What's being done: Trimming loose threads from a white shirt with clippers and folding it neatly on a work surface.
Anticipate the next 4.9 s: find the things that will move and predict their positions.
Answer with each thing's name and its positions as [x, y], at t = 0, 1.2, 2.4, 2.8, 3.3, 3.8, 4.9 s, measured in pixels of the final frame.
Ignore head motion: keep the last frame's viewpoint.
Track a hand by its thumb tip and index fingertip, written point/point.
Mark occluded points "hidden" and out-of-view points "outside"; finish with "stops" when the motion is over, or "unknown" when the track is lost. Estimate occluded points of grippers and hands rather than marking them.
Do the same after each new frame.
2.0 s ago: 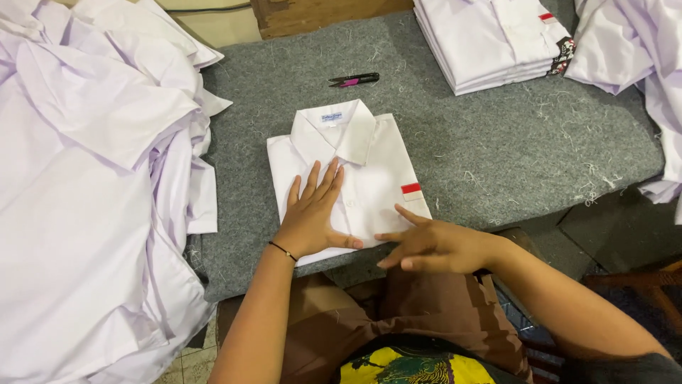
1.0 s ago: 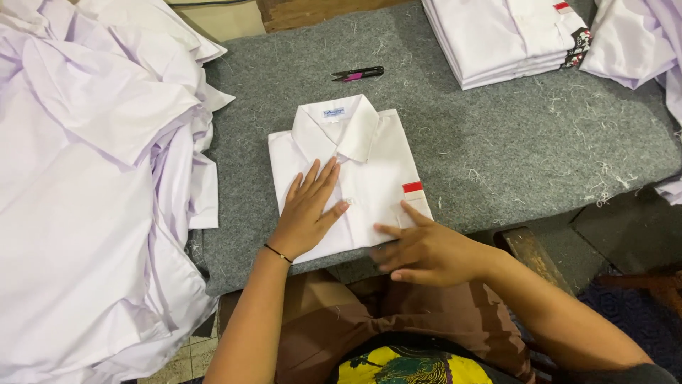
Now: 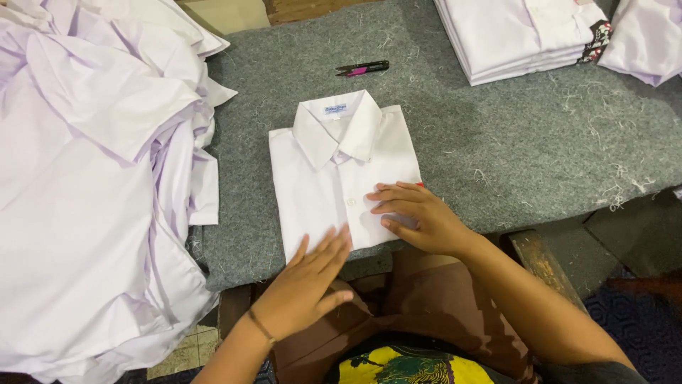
left hand: [355, 297]/[354, 244] [360, 254]/[364, 223] [301, 128]/[290, 98] [307, 127]/[289, 109] [336, 139]/[315, 117] [340, 138]/[311, 114] [341, 140]/[305, 112]
right hand: [383, 222]/[373, 214] [382, 221]/[375, 215] [326, 192]/[323, 157] [333, 187]/[331, 151] [349, 150]/[350, 117] [355, 121]/[367, 94] [362, 170]/[366, 104]

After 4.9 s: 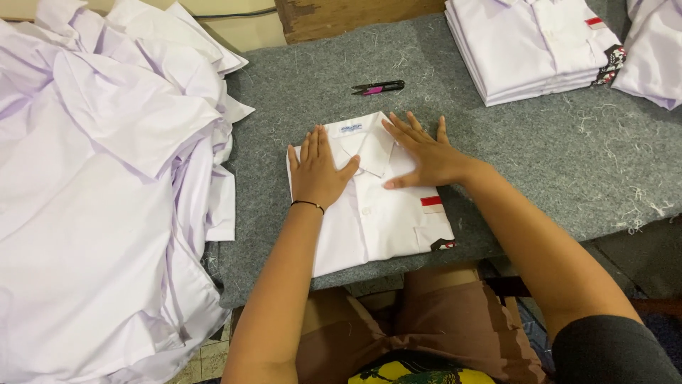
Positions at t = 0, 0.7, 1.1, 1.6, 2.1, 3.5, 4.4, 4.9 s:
left hand: [359, 159]/[323, 130] [357, 158]/[323, 129] [363, 237]/[351, 198] [339, 316]/[346, 308] [336, 252]/[344, 237] [389, 266]/[382, 223] [388, 217]/[374, 179] [389, 217]/[372, 181]
right hand: [380, 189]/[383, 123] [374, 143]/[384, 113] [360, 224]/[362, 180] [368, 255]/[352, 216] [379, 336]/[355, 312] [380, 267]/[380, 221] [386, 210]/[385, 175] [387, 172]/[393, 143]

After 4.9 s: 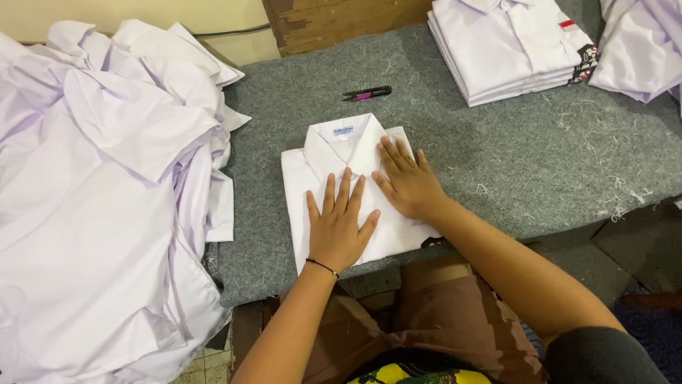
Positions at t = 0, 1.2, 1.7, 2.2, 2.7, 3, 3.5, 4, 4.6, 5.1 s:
left hand: [379, 212]/[362, 180] [345, 228]/[322, 195] [339, 176]/[317, 150] [352, 191]/[334, 159] [391, 233]/[379, 198] [388, 232]/[379, 197] [387, 235]/[377, 202] [349, 196]/[342, 175] [336, 142]/[318, 128] [346, 185]/[336, 157]
right hand: [377, 170]/[382, 144] [393, 226]/[395, 190] [393, 226]/[395, 191] [392, 206]/[388, 178] [362, 172]/[349, 153] [358, 153]/[353, 133] [336, 171]/[332, 138] [336, 176]/[325, 148] [335, 175]/[330, 145] [341, 165]/[336, 136]

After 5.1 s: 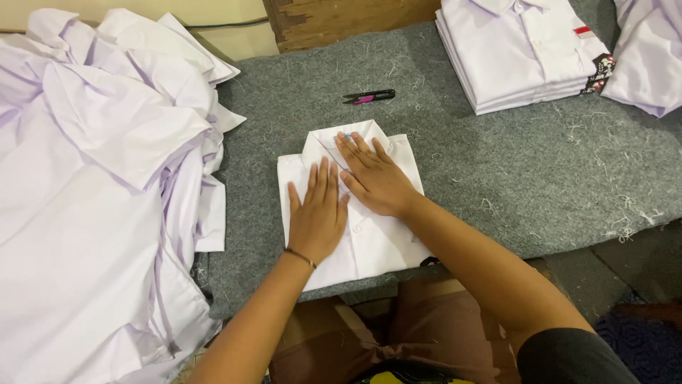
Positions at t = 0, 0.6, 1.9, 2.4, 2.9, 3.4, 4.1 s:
left hand: [345, 197]/[334, 166] [343, 291]/[335, 252] [346, 299]/[344, 258] [298, 289]/[300, 265] [371, 245]/[361, 209] stops
right hand: [340, 176]/[335, 144] [376, 280]/[368, 240] [406, 286]/[391, 255] [424, 261]/[415, 243] [384, 214]/[385, 180] [377, 227]/[375, 193] [369, 179]/[375, 146]

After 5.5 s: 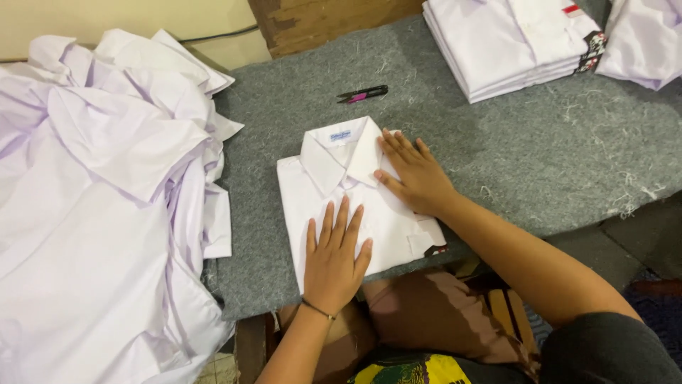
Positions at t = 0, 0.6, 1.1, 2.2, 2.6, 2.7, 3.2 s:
left hand: [370, 242]/[361, 207] [370, 243]/[359, 208] [368, 243]/[357, 208] [338, 225]/[337, 201] [350, 189]/[328, 151] [354, 204]/[337, 162] [367, 278]/[363, 235]
right hand: [374, 176]/[377, 142] [379, 178]/[378, 140] [381, 182]/[377, 140] [331, 156]/[314, 122] [325, 147]/[307, 140] [327, 139]/[312, 127] [381, 236]/[368, 195]

